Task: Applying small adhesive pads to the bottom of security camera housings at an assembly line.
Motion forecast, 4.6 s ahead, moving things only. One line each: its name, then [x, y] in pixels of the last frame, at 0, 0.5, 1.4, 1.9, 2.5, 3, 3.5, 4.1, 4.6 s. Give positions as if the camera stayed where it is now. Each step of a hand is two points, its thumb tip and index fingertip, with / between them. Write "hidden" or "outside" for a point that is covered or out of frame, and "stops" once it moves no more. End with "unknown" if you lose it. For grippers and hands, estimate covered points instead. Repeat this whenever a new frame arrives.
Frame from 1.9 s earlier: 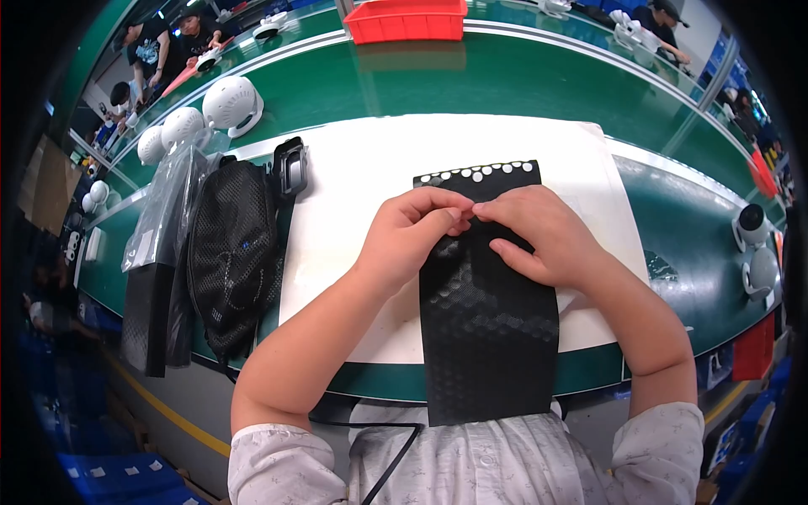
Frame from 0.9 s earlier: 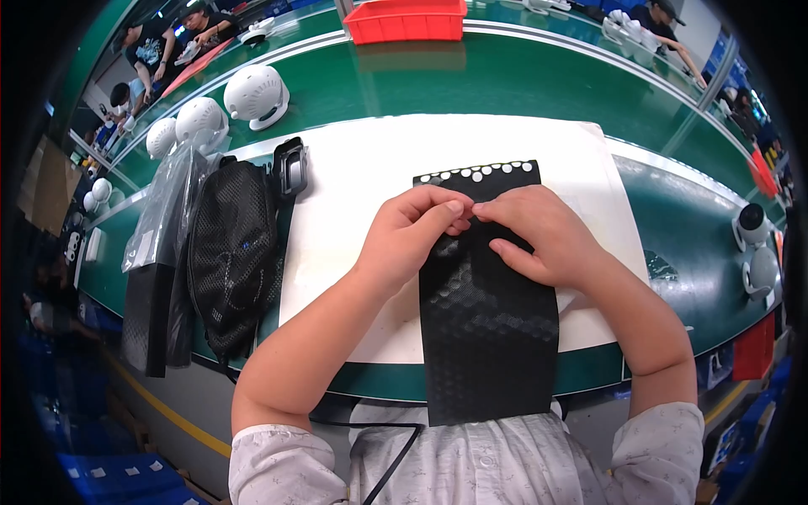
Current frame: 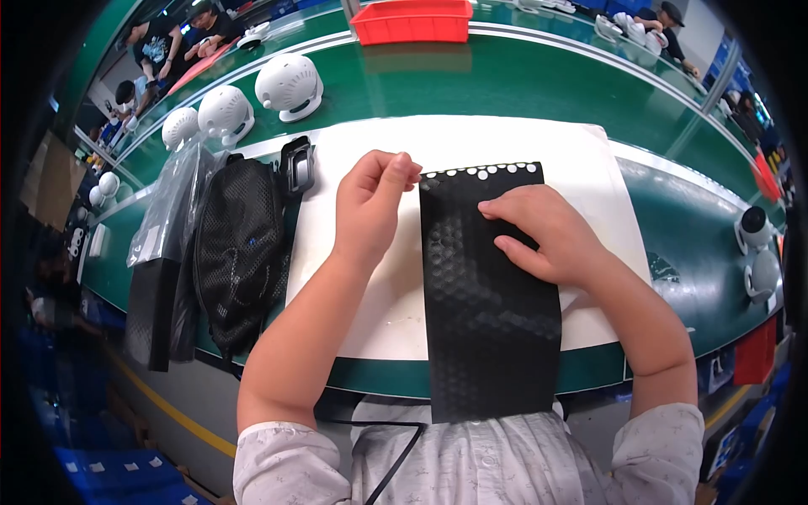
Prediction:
black adhesive pad sheet: [491, 297] [490, 294] [489, 389] [444, 434] [398, 352] [407, 367] [388, 362] [466, 360] [423, 357]
white camera housing: [288, 86] [288, 86] [288, 86] [288, 86] [288, 86] [396, 66] [497, 162] [537, 233] [548, 173]
left hand: [404, 159]/[414, 172] [450, 196]/[421, 154] [423, 273]/[418, 220] [361, 315]/[343, 239] [345, 336]/[333, 316] [349, 359]/[349, 336] [337, 363]/[330, 337] [427, 373]/[426, 348] [377, 362]/[375, 336]
right hand: [509, 241]/[489, 209] [512, 222]/[498, 187] [583, 313]/[590, 243] [519, 332]/[533, 274] [453, 331]/[418, 204] [377, 120]/[393, 98] [595, 164]/[583, 158] [569, 355]/[579, 295] [577, 154]/[576, 123]

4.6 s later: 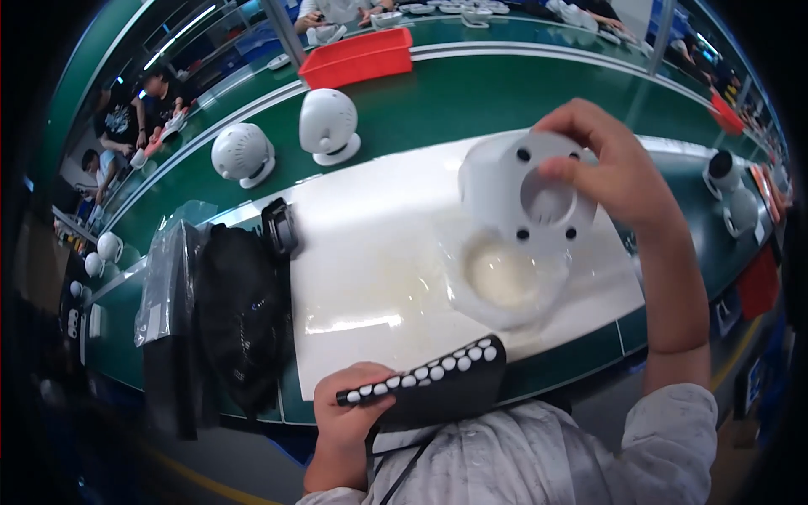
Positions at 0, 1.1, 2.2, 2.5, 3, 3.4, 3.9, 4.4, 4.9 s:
black adhesive pad sheet: [436, 385] [430, 381] [467, 374] [478, 378] [486, 377] [488, 372] [478, 382] [525, 354] [534, 364]
white camera housing: [524, 189] [526, 88] stops
white camera housing: [328, 124] [378, 106] [505, 264] [505, 264] [505, 264] [505, 264] [505, 264] [507, 268] [510, 268]
left hand: [394, 401]/[386, 379] [392, 402]/[389, 376] [433, 392]/[426, 367] [448, 387]/[440, 368] [455, 384]/[441, 374] [460, 386]/[452, 374] [479, 385]/[469, 373] [501, 377]/[500, 356] [503, 386]/[510, 371]
right hand: [548, 171]/[542, 139] [362, 164]/[360, 135] [570, 352]/[586, 286] [523, 374]/[527, 349] [532, 365]/[541, 355] [532, 365]/[536, 354] [504, 383]/[511, 362] [549, 221]/[581, 127] [559, 277]/[563, 216]

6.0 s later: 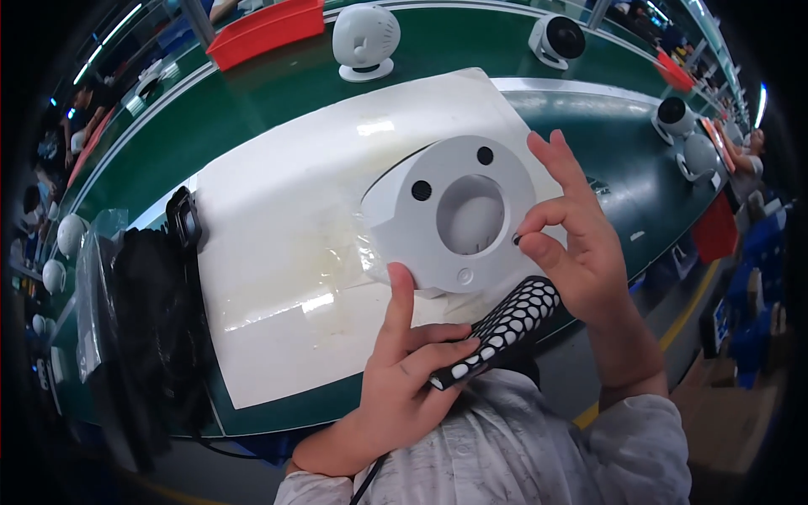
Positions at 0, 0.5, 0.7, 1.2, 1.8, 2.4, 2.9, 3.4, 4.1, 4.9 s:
black adhesive pad sheet: [501, 328] [491, 330] [493, 335] [476, 343] [469, 342] [473, 342] [448, 355] [462, 346] [457, 356] [455, 359]
white camera housing: [451, 215] [466, 219] [472, 228] [463, 235] [449, 226] [448, 213] [348, 14] [509, 19] stops
white camera housing: [366, 40] [366, 40] [366, 40] [366, 40] [366, 40] [366, 40] [366, 40] [495, 21] [448, 205] [452, 216]
left hand: [466, 363]/[468, 345] [460, 352]/[455, 331] [461, 355]/[449, 340] [463, 364]/[438, 353] [460, 356]/[433, 344] [447, 371]/[423, 360] [411, 384]/[391, 368] [433, 380]/[426, 359] [422, 387]/[408, 367] [418, 369]/[404, 373]
right hand: [525, 244]/[532, 229] [511, 332]/[521, 243] [534, 335]/[544, 278] [496, 347]/[501, 347] [479, 287]/[475, 269] [513, 185]/[494, 155] [367, 88]/[372, 86] [497, 66]/[498, 55] [519, 174]/[488, 165] [502, 333]/[517, 303]

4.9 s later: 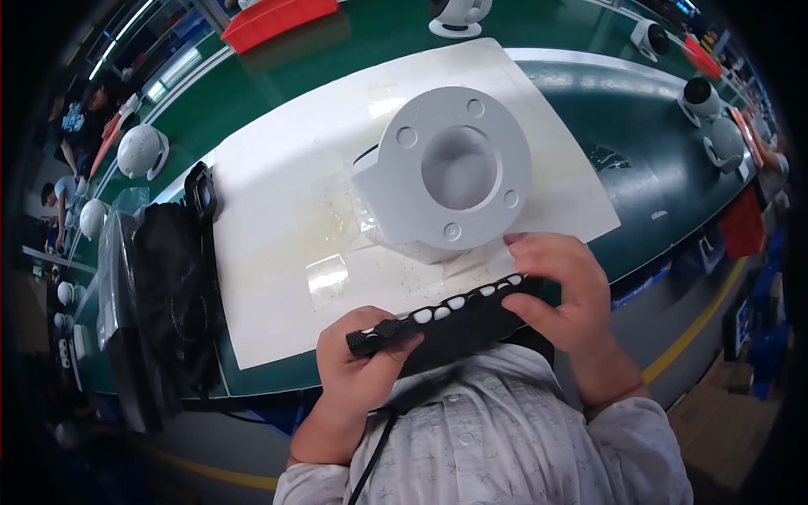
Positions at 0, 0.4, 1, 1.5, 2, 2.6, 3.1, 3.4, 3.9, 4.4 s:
black adhesive pad sheet: [452, 322] [453, 315] [461, 309] [448, 304] [481, 289] [472, 286] [406, 315] [398, 318] [376, 325] [372, 323]
white camera housing: [444, 170] [444, 170] [444, 170] [444, 170] [449, 178] [444, 181] [397, 201] [405, 195] [401, 192] [392, 191]
left hand: [415, 332]/[401, 334] [408, 333]/[398, 334] [419, 339]/[409, 327] [418, 325]/[407, 314] [433, 323]/[422, 298] [432, 316]/[419, 296] [382, 335]/[365, 316] [376, 336]/[359, 318] [362, 333]/[347, 315] [343, 332]/[330, 313]
right hand: [503, 298]/[517, 265] [524, 288]/[551, 273] [514, 312]/[533, 307] [488, 291]/[497, 244] [504, 114]/outside [495, 111]/outside [372, 194]/[319, 79] [409, 251]/[411, 251] [375, 355]/[400, 267] [387, 269]/[390, 266]

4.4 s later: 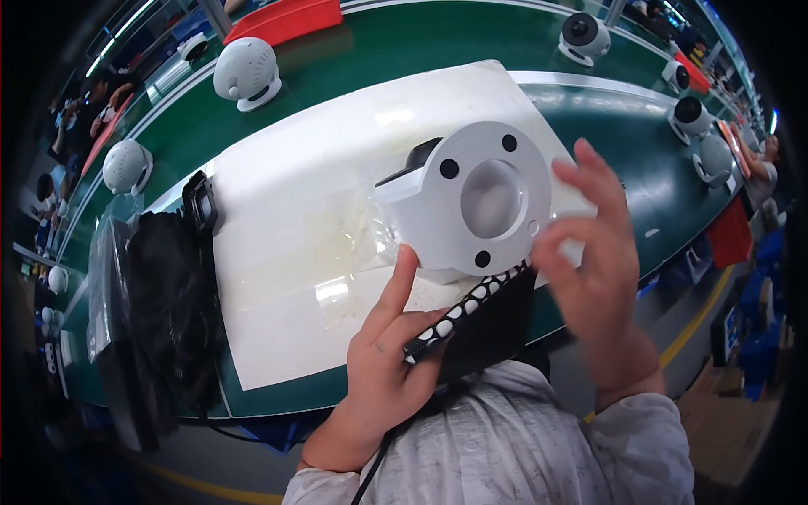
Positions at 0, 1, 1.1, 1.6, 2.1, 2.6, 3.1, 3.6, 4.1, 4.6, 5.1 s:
black adhesive pad sheet: [480, 321] [413, 329] [395, 334] [393, 346] [370, 344] [414, 355] [417, 346] [417, 341] [421, 343] [450, 326] [490, 319]
white camera housing: [466, 201] [479, 134] [465, 63] [493, 28] stops
white camera housing: [246, 72] [246, 72] [246, 72] [246, 72] [302, 72] [404, 222] [416, 217] [416, 217] [416, 217] [416, 217] [438, 206]
left hand: [440, 335]/[439, 313] [375, 356]/[354, 347] [359, 358]/[333, 350] [355, 372]/[345, 358] [346, 367]/[328, 352] [377, 379]/[367, 361] [382, 359]/[371, 348] [396, 358]/[380, 356] [407, 361]/[386, 357] [420, 354]/[402, 345] [439, 356]/[449, 338]
right hand: [526, 262]/[536, 258] [514, 125]/[496, 110] [475, 78]/[474, 64] [323, 101]/[329, 88] [354, 59]/[352, 52] [501, 198]/[477, 187] [469, 334]/[479, 297] [467, 329]/[472, 326] [463, 335]/[484, 304] [501, 250]/[559, 178] [497, 154]/[535, 54]

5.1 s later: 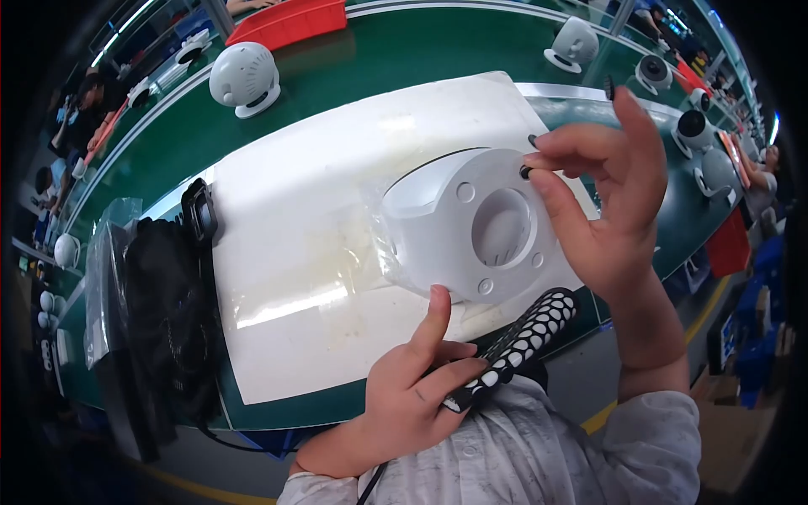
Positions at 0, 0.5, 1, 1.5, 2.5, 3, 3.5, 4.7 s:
black adhesive pad sheet: [518, 343] [518, 339] [512, 339] [513, 339] [495, 342] [495, 338] [495, 337] [453, 354]
white camera housing: [472, 225] [475, 226] [474, 223] [475, 223] [468, 218] [470, 215] [469, 217] [535, 43]
left hand: [463, 379]/[476, 363] [464, 375]/[475, 357] [462, 371]/[472, 351] [457, 370]/[466, 350] [454, 358]/[465, 337] [452, 355]/[462, 340] [457, 352]/[453, 341] [413, 380]/[395, 365]
right hand: [543, 176]/[611, 80] [558, 181]/[625, 80] [546, 179]/[597, 80] [547, 203]/[594, 86] [504, 289]/[505, 283] [516, 351]/[517, 294] [548, 283]/[552, 279] [519, 73]/[518, 64]

